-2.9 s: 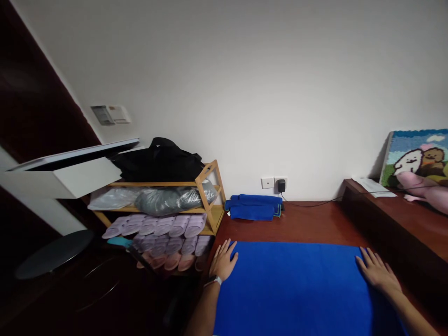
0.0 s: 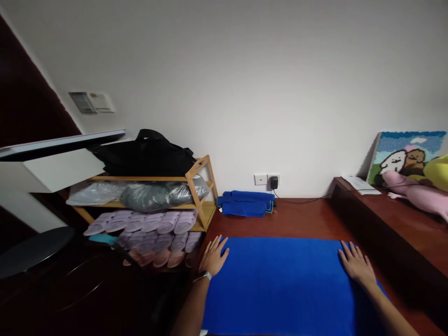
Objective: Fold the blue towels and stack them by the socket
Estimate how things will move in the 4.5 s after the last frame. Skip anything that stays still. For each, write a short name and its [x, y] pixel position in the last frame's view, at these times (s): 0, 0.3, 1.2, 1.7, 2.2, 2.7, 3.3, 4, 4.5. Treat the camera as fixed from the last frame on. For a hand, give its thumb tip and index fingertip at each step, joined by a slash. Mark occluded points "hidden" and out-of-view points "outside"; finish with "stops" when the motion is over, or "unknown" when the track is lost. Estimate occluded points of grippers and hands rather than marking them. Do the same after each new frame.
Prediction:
right hand: [341, 253]/[342, 241] [324, 249]/[323, 238] [341, 253]/[343, 243] [326, 248]/[328, 238] [234, 254]/[239, 240] [321, 250]/[324, 239] [338, 249]/[341, 242] [279, 252]/[281, 240] [340, 252]/[344, 243]

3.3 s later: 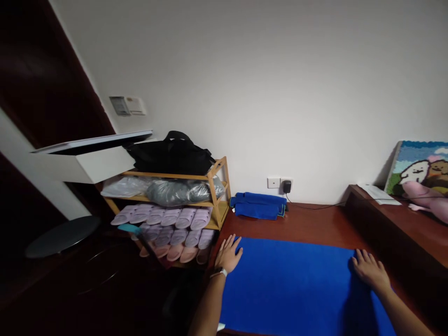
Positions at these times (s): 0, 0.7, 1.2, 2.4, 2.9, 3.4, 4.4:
right hand: [352, 257]/[354, 250] [292, 255]/[293, 243] [354, 260]/[357, 251] [322, 256]/[324, 245] [354, 259]/[359, 252] [253, 256]/[255, 243] [355, 260]/[358, 252]

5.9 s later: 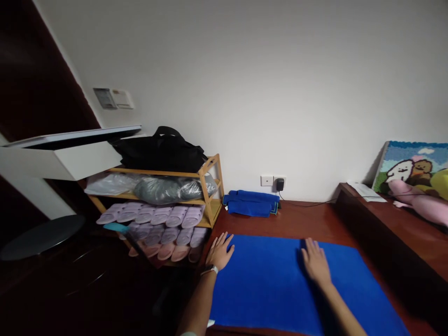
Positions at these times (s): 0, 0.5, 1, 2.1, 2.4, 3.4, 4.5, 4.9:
left hand: [232, 246]/[233, 235] [232, 246]/[233, 235] [232, 245]/[233, 235] [232, 246]/[233, 235] [231, 245]/[233, 235] [231, 245]/[232, 234] [228, 292]/[231, 273] [229, 290]/[231, 271]
right hand: [303, 250]/[307, 240] [274, 249]/[276, 238] [349, 257]/[349, 248] [313, 255]/[316, 244] [348, 259]/[350, 251] [312, 253]/[316, 242] [237, 294]/[241, 272] [326, 296]/[329, 279]

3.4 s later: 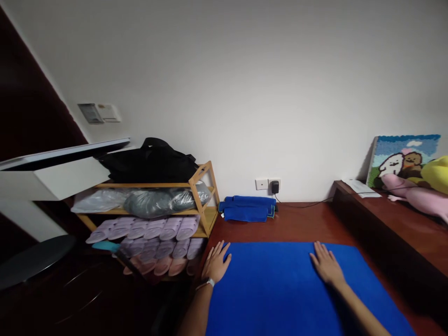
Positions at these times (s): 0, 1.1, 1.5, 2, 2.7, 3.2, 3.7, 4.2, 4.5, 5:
left hand: [228, 254]/[229, 243] [226, 306]/[229, 285] [226, 303]/[229, 282] [225, 303]/[228, 282] [219, 293]/[222, 275] [220, 290]/[221, 273] [227, 253]/[226, 242] stops
right hand: [312, 256]/[315, 244] [234, 308]/[239, 282] [328, 301]/[330, 282] [367, 312]/[362, 295] [282, 283]/[283, 264] unknown

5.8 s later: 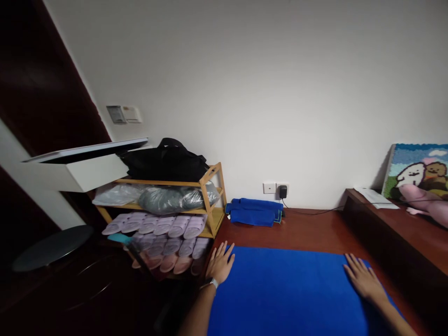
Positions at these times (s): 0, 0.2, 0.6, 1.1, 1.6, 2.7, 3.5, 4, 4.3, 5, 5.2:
blue towel: [299, 291] [299, 291] [299, 291] [299, 291] [296, 293] [249, 301] [245, 292] [245, 301] [260, 291] outside outside
left hand: [233, 255]/[233, 244] [232, 254]/[233, 243] [232, 254]/[231, 242] outside outside [200, 330]/outside unknown
right hand: [346, 269]/[344, 257] [361, 271]/[359, 259] [361, 264]/[358, 255] [363, 266]/[357, 256] [367, 263]/[359, 258] [225, 247]/[221, 248] [222, 250]/[220, 252] [266, 231]/[269, 233] [310, 234]/[310, 237] [408, 304]/[392, 289] [424, 313]/[407, 298]

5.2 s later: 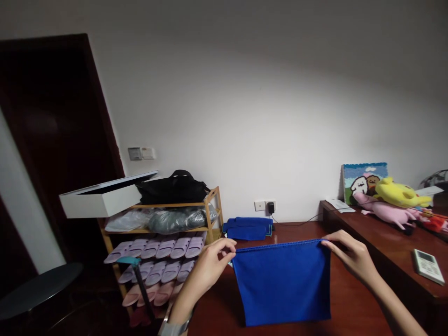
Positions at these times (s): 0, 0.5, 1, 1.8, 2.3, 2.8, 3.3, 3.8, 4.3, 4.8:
blue towel: [283, 282] [318, 281] [275, 280] [269, 283] stops
left hand: [234, 251]/[235, 255] [278, 289]/[286, 288] [251, 302]/[251, 299] [233, 311]/[237, 311] [265, 296]/[269, 289] [273, 301]/[269, 284] [244, 309]/[239, 291] [242, 312]/[237, 296] [293, 290]/[290, 275] [244, 289]/[237, 277]
right hand: [325, 244]/[323, 242] [331, 227]/[332, 225] [271, 266]/[269, 260] [301, 307]/[302, 293] [302, 308]/[302, 293] [303, 309]/[303, 294] [304, 301]/[303, 289] [296, 295]/[298, 282] [297, 298]/[299, 284] [297, 299]/[300, 285]

